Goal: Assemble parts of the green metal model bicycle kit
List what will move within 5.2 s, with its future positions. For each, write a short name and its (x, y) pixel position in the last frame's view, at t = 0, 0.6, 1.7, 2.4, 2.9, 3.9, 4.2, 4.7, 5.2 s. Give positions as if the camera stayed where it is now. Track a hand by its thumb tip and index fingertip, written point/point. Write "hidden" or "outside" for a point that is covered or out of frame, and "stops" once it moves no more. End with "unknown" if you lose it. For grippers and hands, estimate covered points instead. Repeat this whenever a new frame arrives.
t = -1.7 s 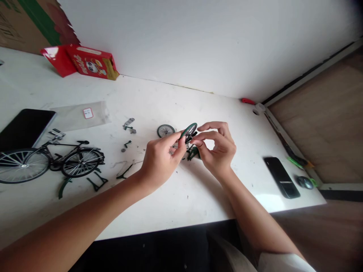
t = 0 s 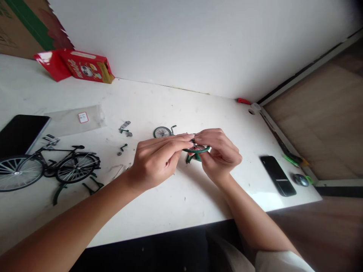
green model bicycle frame with front wheel: (192, 147) (189, 146) (196, 148) (198, 151) (201, 152) (188, 149) (189, 152) (193, 153) (181, 141)
left hand: (180, 145)/(197, 146) (177, 144)/(196, 136) (181, 147)/(198, 148) (182, 149)/(199, 150) (186, 151)/(202, 152) (189, 147)/(193, 148) (187, 148)/(193, 151) (184, 149)/(193, 157) (185, 143)/(184, 136)
right hand: (197, 144)/(197, 142) (192, 148)/(196, 140) (195, 151)/(200, 145) (202, 149)/(200, 148) (199, 153)/(200, 147) (192, 153)/(192, 144) (191, 151)/(194, 145) (193, 152)/(196, 150) (188, 141)/(194, 141)

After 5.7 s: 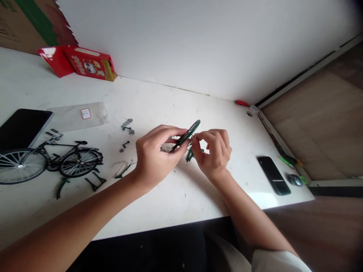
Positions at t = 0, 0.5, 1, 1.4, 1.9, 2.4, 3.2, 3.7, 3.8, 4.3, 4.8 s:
green model bicycle frame with front wheel: (185, 138) (188, 139) (187, 139) (185, 139) (188, 139) (192, 141) (186, 138) (183, 137) (184, 137) stops
left hand: (187, 140)/(190, 132) (182, 140)/(191, 136) (180, 139)/(189, 136) (179, 139)/(186, 136) (183, 139)/(191, 137) (184, 143)/(192, 141) (184, 140)/(187, 138) (184, 139)/(184, 137) (183, 139)/(184, 137) stops
right hand: (195, 138)/(195, 137) (197, 140)/(194, 144) (194, 141)/(193, 147) (193, 141)/(193, 144) (195, 144)/(195, 150) (198, 144)/(198, 150) (195, 140)/(195, 141) (194, 140)/(193, 139) (194, 140)/(192, 139) (193, 141)/(193, 146) (193, 141)/(195, 143)

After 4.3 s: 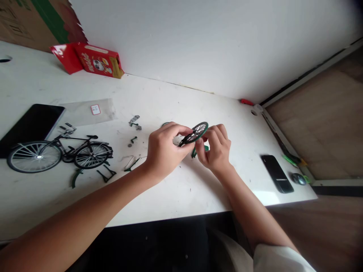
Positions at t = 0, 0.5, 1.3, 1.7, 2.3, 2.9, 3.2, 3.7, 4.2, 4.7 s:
green model bicycle frame with front wheel: (193, 135) (193, 135) (192, 133) (192, 133) (194, 134) (192, 133) (194, 134) (172, 112) (182, 127) (187, 132)
small black screwdriver: hidden hidden hidden hidden hidden hidden hidden (190, 137) (203, 124) (212, 129)
left hand: (189, 137)/(194, 134) (189, 137)/(193, 135) (190, 135)/(194, 132) (191, 135)/(195, 133) (192, 136)/(198, 134) (194, 134)/(197, 131) (194, 136)/(198, 134) (175, 111)/(172, 109) (189, 122)/(183, 121) (194, 127)/(190, 125)
right hand: (201, 137)/(200, 142) (200, 137)/(202, 139) (200, 135)/(200, 136) (201, 135)/(199, 134) (203, 138)/(201, 140) (201, 135)/(204, 134) (202, 135)/(202, 136) (206, 127)/(204, 128) (205, 127)/(204, 125) (214, 130)/(213, 127)

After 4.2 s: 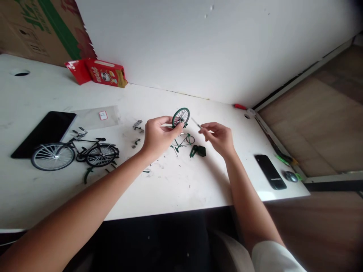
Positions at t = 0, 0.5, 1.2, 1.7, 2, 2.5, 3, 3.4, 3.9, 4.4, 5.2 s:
green model bicycle frame with front wheel: (181, 128) (185, 133) (189, 137) (188, 136) (187, 137) (183, 129) (184, 129) (178, 126) (180, 128) (186, 129) (164, 109)
small black screwdriver: (199, 126) (206, 130) (208, 130) (207, 130) (204, 134) (201, 134) (195, 135) (193, 132) (194, 133) (193, 137) hidden
left hand: (186, 124)/(182, 123) (191, 128)/(188, 127) (195, 133)/(191, 131) (194, 133)/(190, 132) (194, 133)/(189, 135) (189, 131)/(187, 130) (186, 129)/(187, 128) (183, 126)/(183, 124) (181, 128)/(183, 126) (182, 131)/(188, 128) (162, 111)/(162, 103)
right hand: (201, 129)/(200, 127) (208, 131)/(207, 128) (211, 132)/(209, 131) (210, 130)/(208, 131) (204, 136)/(203, 132) (206, 135)/(204, 143) (198, 136)/(199, 147) (195, 136)/(194, 137) (195, 135)/(196, 135) (198, 132)/(194, 146) (194, 129)/(194, 124)

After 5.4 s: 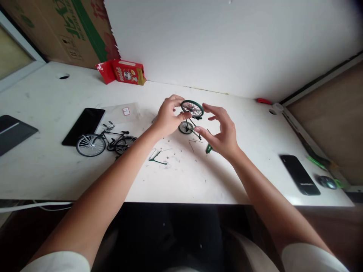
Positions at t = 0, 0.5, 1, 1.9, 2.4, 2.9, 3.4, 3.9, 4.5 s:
green model bicycle frame with front wheel: (191, 115) (196, 111) (202, 115) (186, 110) (172, 106) (173, 109) (171, 108) (193, 120) (197, 132)
left hand: (189, 113)/(190, 108) (199, 112)/(195, 110) (207, 118)/(207, 112) (191, 102)/(186, 105) (174, 92)/(172, 97) (173, 94)/(170, 98) (171, 92)/(169, 97) (197, 110)/(195, 111) (204, 122)/(201, 126)
right hand: (197, 128)/(202, 108) (200, 121)/(198, 109) (206, 125)/(202, 112) (212, 119)/(212, 112) (203, 128)/(199, 130) (206, 131)/(199, 132) (195, 135)/(195, 129) (201, 129)/(197, 130) (217, 113)/(213, 115)

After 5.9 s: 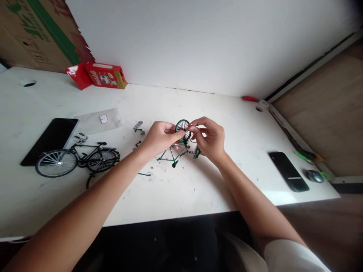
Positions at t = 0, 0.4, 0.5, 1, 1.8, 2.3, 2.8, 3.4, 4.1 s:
green model bicycle frame with front wheel: (180, 142) (180, 142) (180, 143) (180, 144) (180, 145) (186, 139) (188, 134) (187, 136) (188, 131)
left hand: (188, 132)/(187, 133) (181, 126)/(182, 136) (179, 121)/(183, 135) (182, 127)/(184, 137) (183, 136)/(184, 141) (189, 131)/(193, 130) (185, 127)/(187, 117) (184, 130)/(191, 127) (189, 133)/(196, 126)
right hand: (190, 126)/(189, 129) (192, 129)/(183, 131) (193, 129)/(182, 132) (193, 131)/(181, 135) (191, 134)/(181, 139) (195, 121)/(195, 111) (193, 120)/(191, 126) (193, 123)/(191, 127) (195, 127)/(194, 125)

